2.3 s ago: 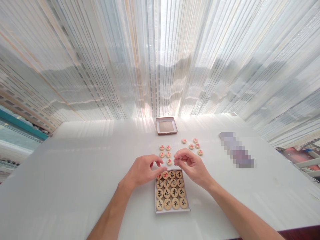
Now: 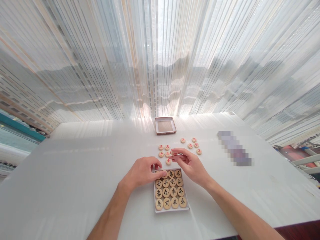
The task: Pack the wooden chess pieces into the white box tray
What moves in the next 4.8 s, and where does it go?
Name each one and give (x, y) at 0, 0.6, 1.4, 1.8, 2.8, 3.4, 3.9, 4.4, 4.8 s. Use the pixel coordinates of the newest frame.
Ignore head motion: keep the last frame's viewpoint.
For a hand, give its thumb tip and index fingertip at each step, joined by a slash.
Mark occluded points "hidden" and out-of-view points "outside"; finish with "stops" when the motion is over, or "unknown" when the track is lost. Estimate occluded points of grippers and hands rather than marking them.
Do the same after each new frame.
round wooden chess piece with red character: (174, 154) (174, 154) (175, 157) (174, 159) (174, 161) (172, 163) (173, 169) (171, 173) (171, 172)
right hand: (176, 157)/(172, 152) (175, 159)/(172, 151) (177, 156)/(171, 153) (174, 160)/(172, 159) (174, 160)/(170, 160) (173, 163)/(169, 163) (173, 170)/(172, 170) (172, 172)/(171, 173) (172, 172)/(173, 174)

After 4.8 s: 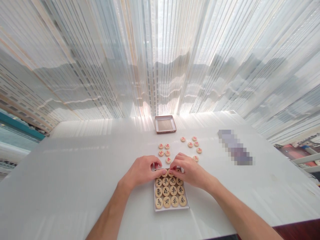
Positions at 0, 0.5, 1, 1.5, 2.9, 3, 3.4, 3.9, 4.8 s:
round wooden chess piece with red character: (195, 159) (195, 159) (195, 159) (196, 159) (168, 161) (169, 160) (169, 158) stops
left hand: (165, 171)/(161, 169) (165, 170)/(161, 170) (164, 168)/(161, 170) (164, 168)/(161, 170) (170, 164)/(170, 159) (170, 163)/(170, 157) stops
right hand: (172, 171)/(172, 173) (176, 159)/(171, 159) (194, 153)/(192, 154) (197, 157)/(196, 156) (172, 168)/(167, 160) (173, 166)/(167, 159) (175, 164)/(167, 154) stops

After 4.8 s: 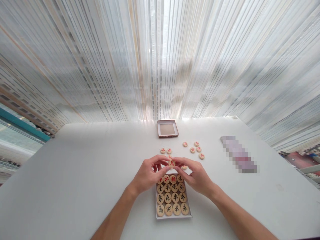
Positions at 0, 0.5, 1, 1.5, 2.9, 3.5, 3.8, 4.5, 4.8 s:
round wooden chess piece with red character: (171, 163) (172, 165) (172, 162) (171, 162) (175, 161) (177, 162) (181, 160) (184, 162) (182, 171)
left hand: (171, 168)/(171, 162) (170, 167)/(171, 161) (170, 167)/(172, 160) (170, 167)/(172, 160) (170, 167)/(173, 163) (169, 166)/(171, 161) (163, 160)/(164, 160) (169, 173)/(165, 175) (169, 174)/(164, 175)
right hand: (177, 170)/(171, 161) (174, 167)/(170, 159) (175, 167)/(171, 159) (175, 166)/(171, 160) (179, 161)/(174, 158) (176, 167)/(177, 163) (179, 163)/(183, 162) (184, 166)/(186, 161) (182, 172)/(182, 173)

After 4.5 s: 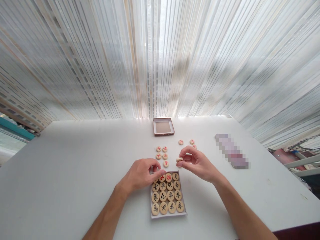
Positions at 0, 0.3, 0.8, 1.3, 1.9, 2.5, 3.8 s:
round wooden chess piece with red character: (179, 159) (178, 168) (176, 177) stops
left hand: (164, 171)/(160, 173) (164, 172)/(160, 173) (164, 173)/(160, 173) (164, 174)/(160, 173) (164, 173)/(160, 173) (161, 163)/(158, 170) (157, 161)/(158, 164)
right hand: (179, 163)/(181, 159) (177, 169)/(177, 170) (175, 179)/(176, 179) (174, 177)/(175, 179) (175, 167)/(176, 171) (189, 148)/(187, 153) (201, 138)/(197, 136)

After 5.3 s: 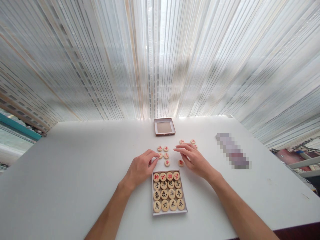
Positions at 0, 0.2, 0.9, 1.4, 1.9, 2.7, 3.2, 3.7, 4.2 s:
round wooden chess piece with red character: (160, 156) (160, 156) (158, 157) (154, 152) (166, 160) (168, 163) (172, 160) (174, 158) (166, 163)
left hand: (157, 159)/(161, 158) (157, 158)/(162, 155) (159, 158)/(159, 155) (155, 155)/(156, 151) (165, 158)/(166, 157) (168, 166)/(168, 160) (161, 166)/(162, 164) (159, 177)/(158, 172) (159, 174)/(159, 174)
right hand: (183, 154)/(173, 150) (181, 155)/(172, 152) (178, 157)/(172, 155) (177, 158)/(171, 156) (170, 169)/(168, 160) (172, 167)/(169, 160) (174, 165)/(171, 158) (175, 162)/(175, 157) (172, 167)/(170, 165)

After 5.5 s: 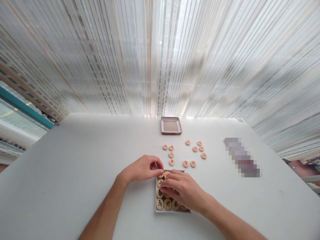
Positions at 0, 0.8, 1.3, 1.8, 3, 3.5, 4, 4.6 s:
left hand: (163, 172)/(163, 172) (163, 172)/(163, 172) (163, 172)/(163, 172) (163, 170)/(164, 172) (164, 171)/(164, 172) (164, 162)/(162, 166) (163, 161)/(163, 166) (163, 160)/(163, 164)
right hand: (163, 189)/(162, 190) (163, 188)/(160, 187) (165, 187)/(164, 189) (165, 186)/(160, 186) (164, 185)/(163, 186) (194, 150)/(190, 149) (204, 142)/(202, 140) (204, 142)/(204, 143)

